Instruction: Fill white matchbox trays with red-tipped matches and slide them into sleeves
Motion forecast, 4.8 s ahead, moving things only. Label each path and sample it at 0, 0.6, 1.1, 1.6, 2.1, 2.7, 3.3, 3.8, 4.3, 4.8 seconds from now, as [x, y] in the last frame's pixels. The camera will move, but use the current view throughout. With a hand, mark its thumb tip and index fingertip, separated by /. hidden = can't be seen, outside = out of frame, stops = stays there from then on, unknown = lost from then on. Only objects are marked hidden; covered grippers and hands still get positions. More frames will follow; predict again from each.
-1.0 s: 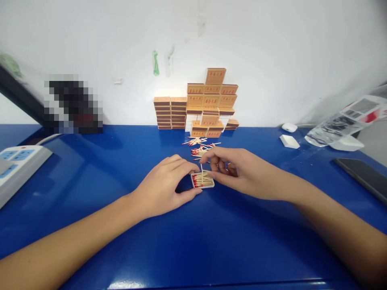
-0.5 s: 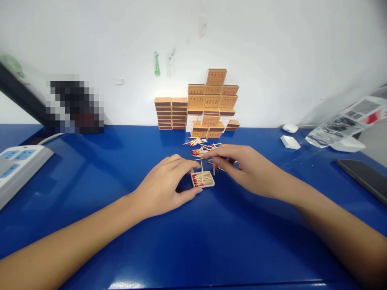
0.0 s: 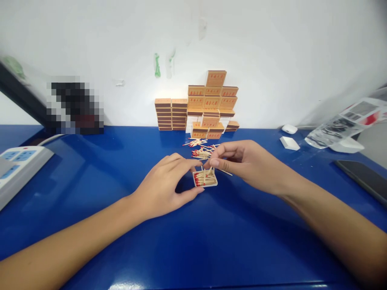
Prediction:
red-tipped match: [209, 172] [208, 177] [206, 175] [205, 175] [204, 178] [204, 180] [205, 182] hidden hidden hidden
left hand: [203, 188]/[204, 168] [206, 190]/[206, 166] [204, 186]/[205, 164] [203, 186]/[205, 162] [203, 189]/[204, 166] [202, 192]/[204, 169] [202, 193]/[205, 173] [203, 193]/[201, 184] [204, 194]/[199, 187] [204, 194]/[202, 185]
right hand: [208, 160]/[211, 167] [206, 170]/[208, 173] [209, 166]/[210, 170] [213, 174]/[213, 177] [209, 178]/[214, 182] [209, 179]/[209, 185] [209, 179]/[208, 184] [212, 180]/[211, 184] [213, 184]/[214, 187] [208, 182]/[212, 186]

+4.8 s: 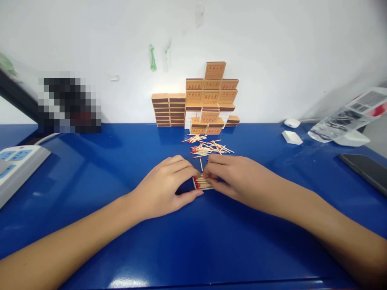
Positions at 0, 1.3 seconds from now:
left hand: [203, 192]/[201, 183] [192, 175]/[195, 177]
right hand: [207, 179]/[211, 183] [214, 163]/[222, 168]

